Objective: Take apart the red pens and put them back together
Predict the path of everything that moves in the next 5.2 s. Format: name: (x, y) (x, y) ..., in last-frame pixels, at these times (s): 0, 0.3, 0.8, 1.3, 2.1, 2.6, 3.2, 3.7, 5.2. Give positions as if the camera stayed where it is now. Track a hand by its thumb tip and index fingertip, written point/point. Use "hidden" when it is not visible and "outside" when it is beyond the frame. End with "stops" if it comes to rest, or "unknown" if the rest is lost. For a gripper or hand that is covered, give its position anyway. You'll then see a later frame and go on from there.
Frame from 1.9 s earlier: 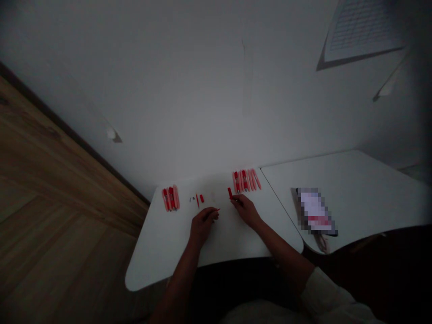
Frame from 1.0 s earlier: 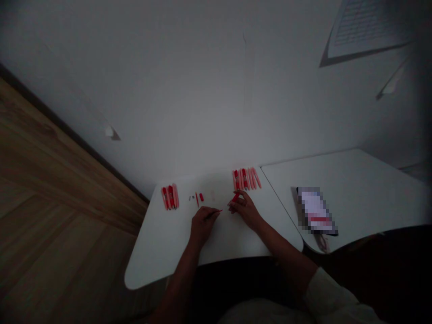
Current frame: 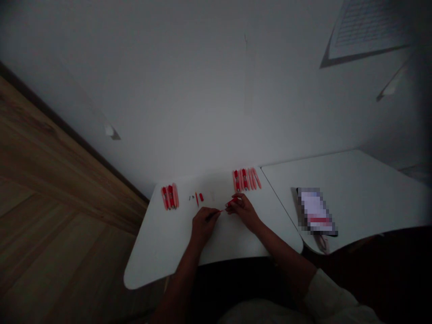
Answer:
red pen barrel: (232, 203) (231, 204) (230, 206) (229, 209) (227, 212) (227, 211) (230, 205) stops
left hand: (218, 214)/(219, 212) (216, 213)/(217, 210) (215, 213)/(215, 208) (214, 212)/(213, 205) (214, 212)/(214, 208) (211, 210)/(211, 206) (207, 208)/(209, 204) (207, 208)/(207, 204) (206, 208)/(205, 202)
right hand: (233, 203)/(234, 198) (231, 205)/(234, 201) (228, 209)/(231, 205) (227, 211)/(225, 206) (224, 215)/(220, 210) (224, 214)/(220, 210) (232, 203)/(233, 201) (231, 204)/(232, 200) (230, 206)/(227, 204)

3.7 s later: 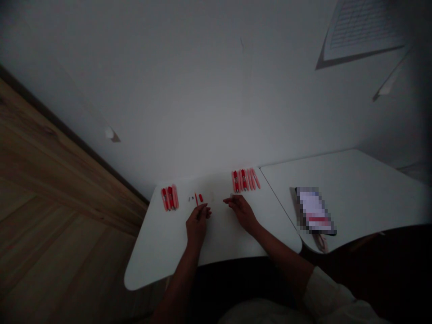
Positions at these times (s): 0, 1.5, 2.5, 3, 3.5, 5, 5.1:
red pen barrel: (230, 204) (229, 207) (225, 213) stops
small clear plastic tube: (213, 196) hidden (214, 211) (216, 212) stops
left hand: (206, 209)/(206, 205) (205, 209)/(204, 203) (210, 211)/(212, 212) (213, 214)/(213, 213) stops
right hand: (230, 204)/(231, 201) (229, 206)/(226, 205) (223, 214)/(218, 209) stops

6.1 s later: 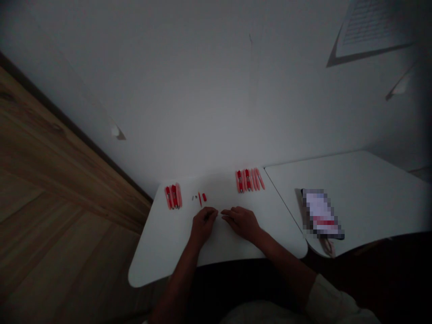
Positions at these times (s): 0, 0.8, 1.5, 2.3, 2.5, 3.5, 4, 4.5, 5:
red pen grip sleeve: (205, 197) (205, 197) (205, 197) (205, 197) (205, 197) (211, 197) (214, 205) (215, 207) (218, 211)
left hand: (216, 213)/(216, 212) (217, 213)/(216, 221) (216, 213)/(217, 215) (218, 215)/(219, 220) (210, 211)/(213, 213) (211, 202)/(209, 199) (213, 211)/(214, 204) (212, 211)/(214, 204) (216, 213)/(213, 209)
right hand: (225, 218)/(222, 213) (225, 218)/(222, 213) (226, 216)/(222, 213) (225, 218)/(221, 215) (227, 214)/(223, 210) (230, 208)/(226, 205) (230, 210)/(226, 205) (228, 212)/(225, 208) (226, 214)/(223, 211)

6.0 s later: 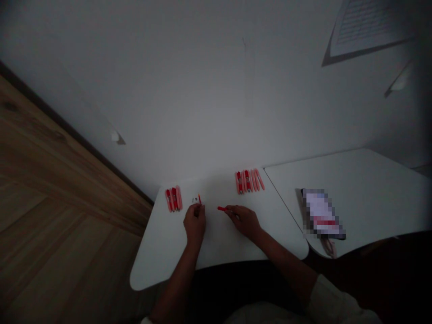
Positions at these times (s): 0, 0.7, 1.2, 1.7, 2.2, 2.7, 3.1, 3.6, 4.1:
red ink refill: (200, 201) (208, 206) (215, 211) (209, 206) (204, 204) (206, 208) stops
left hand: (205, 207)/(202, 205) (202, 210)/(203, 210) (207, 215)/(210, 213) (207, 213)/(209, 209) (204, 211)/(203, 208) (201, 213)/(199, 210) stops

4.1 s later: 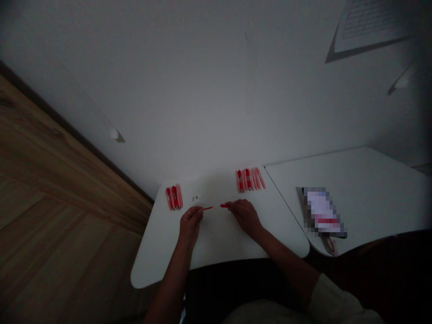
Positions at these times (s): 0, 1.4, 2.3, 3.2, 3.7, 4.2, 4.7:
red ink refill: (207, 208) (213, 212) (215, 212) (213, 211) (214, 208) stops
small metal spring: (193, 199) (193, 199) (193, 199) (193, 199) (197, 201) (200, 204) (204, 206)
left hand: (202, 212)/(200, 209) (212, 214)/(211, 212) (212, 215)/(212, 214) (208, 210)/(208, 208) (194, 200)/(195, 194) (193, 198)/(192, 196) (203, 210)/(202, 205)

